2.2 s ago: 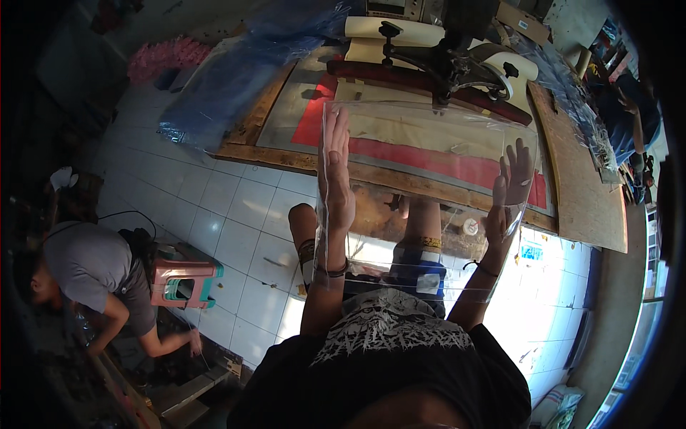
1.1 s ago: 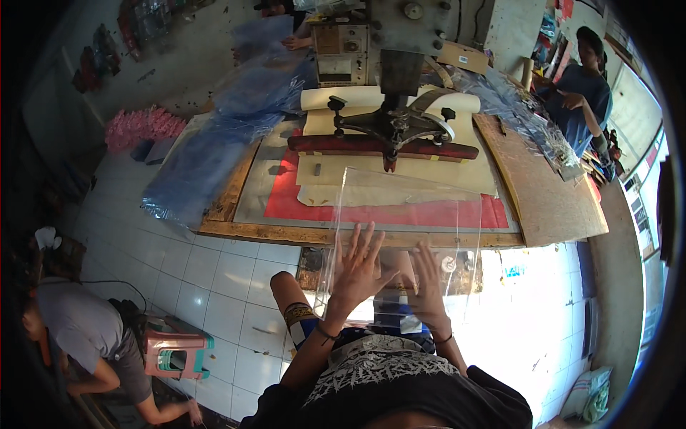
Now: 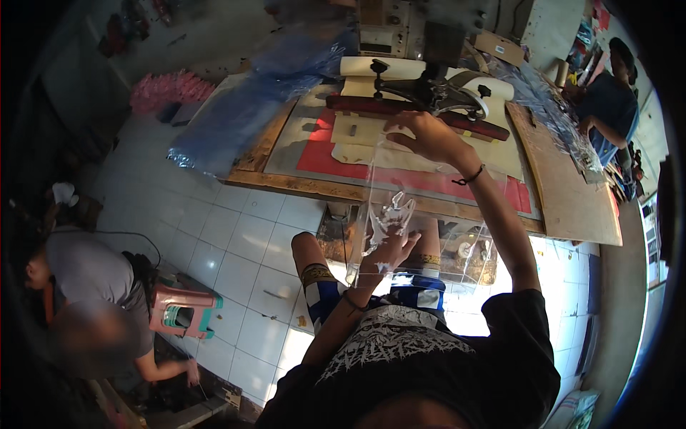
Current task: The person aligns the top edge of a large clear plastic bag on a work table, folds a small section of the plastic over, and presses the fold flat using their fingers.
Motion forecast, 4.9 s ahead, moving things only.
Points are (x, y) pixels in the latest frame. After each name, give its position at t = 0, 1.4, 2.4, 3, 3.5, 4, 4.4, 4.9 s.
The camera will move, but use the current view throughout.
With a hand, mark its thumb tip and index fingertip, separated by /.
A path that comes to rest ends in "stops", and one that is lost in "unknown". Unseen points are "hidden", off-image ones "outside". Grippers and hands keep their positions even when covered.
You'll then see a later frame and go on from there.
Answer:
clear plastic bag: (427, 214) (397, 191) (388, 193) (383, 200) (377, 200) (377, 205) (374, 196) (377, 211)
left hand: (410, 237)/(414, 212) (317, 218)/(310, 151) (250, 197)/(277, 184) (293, 188)/(285, 186) (305, 197)/(279, 177) (297, 193)/(303, 179) (251, 214)/(256, 201) (235, 220)/(243, 213)
right hand: (393, 137)/(393, 130) (539, 163)/(560, 133) (381, 227)/(348, 213) (357, 210)/(327, 191) (333, 188)/(335, 175) (367, 184)/(366, 174) (451, 157)/(456, 147) (453, 164)/(463, 145)

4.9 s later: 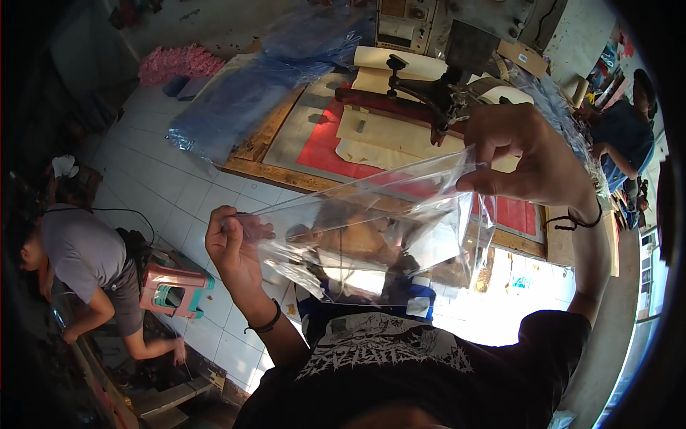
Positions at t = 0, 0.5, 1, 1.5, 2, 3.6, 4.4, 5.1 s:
clear plastic bag: (381, 231) (421, 237) (404, 249) (425, 189) (414, 197) (401, 188) (394, 184) (390, 191)
left hand: (227, 219)/(237, 211) (382, 226)/(378, 212) (376, 224)/(381, 221) (330, 155)/(353, 155) (330, 187)/(340, 186) (335, 212)/(348, 227) (316, 214)/(308, 213) (313, 211)/(310, 213)
right hand: (471, 190)/(485, 170) (401, 196)/(394, 155) (404, 225)/(398, 209) (572, 297)/(563, 286) (445, 269)/(444, 257) (350, 208)/(337, 192) (347, 203)/(329, 191) (335, 205)/(318, 189)

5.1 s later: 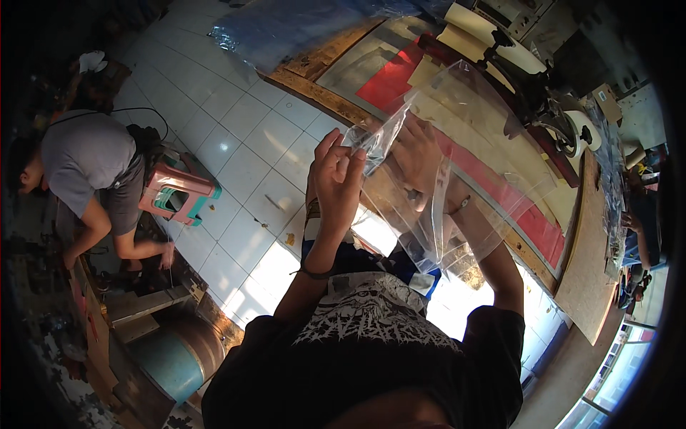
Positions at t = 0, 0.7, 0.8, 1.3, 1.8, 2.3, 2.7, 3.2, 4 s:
clear plastic bag: (450, 163) (445, 168) (445, 166) (442, 166) (442, 170) (439, 172) (438, 173) stops
left hand: (361, 154)/(356, 155) (348, 146)/(349, 127) (350, 147)/(349, 126) (334, 134)/(338, 123) (352, 137)/(345, 123) (344, 130)/(345, 122) (341, 130)/(344, 142) (341, 122)/(354, 128) (333, 135)/(347, 117)
right hand: (383, 154)/(372, 131) (385, 159)/(369, 139) (383, 155)/(366, 134) (393, 130)/(387, 103) (372, 151)/(362, 133) (370, 148)/(359, 124) (374, 137)/(363, 113) (372, 138)/(362, 112) (374, 138)/(369, 119)

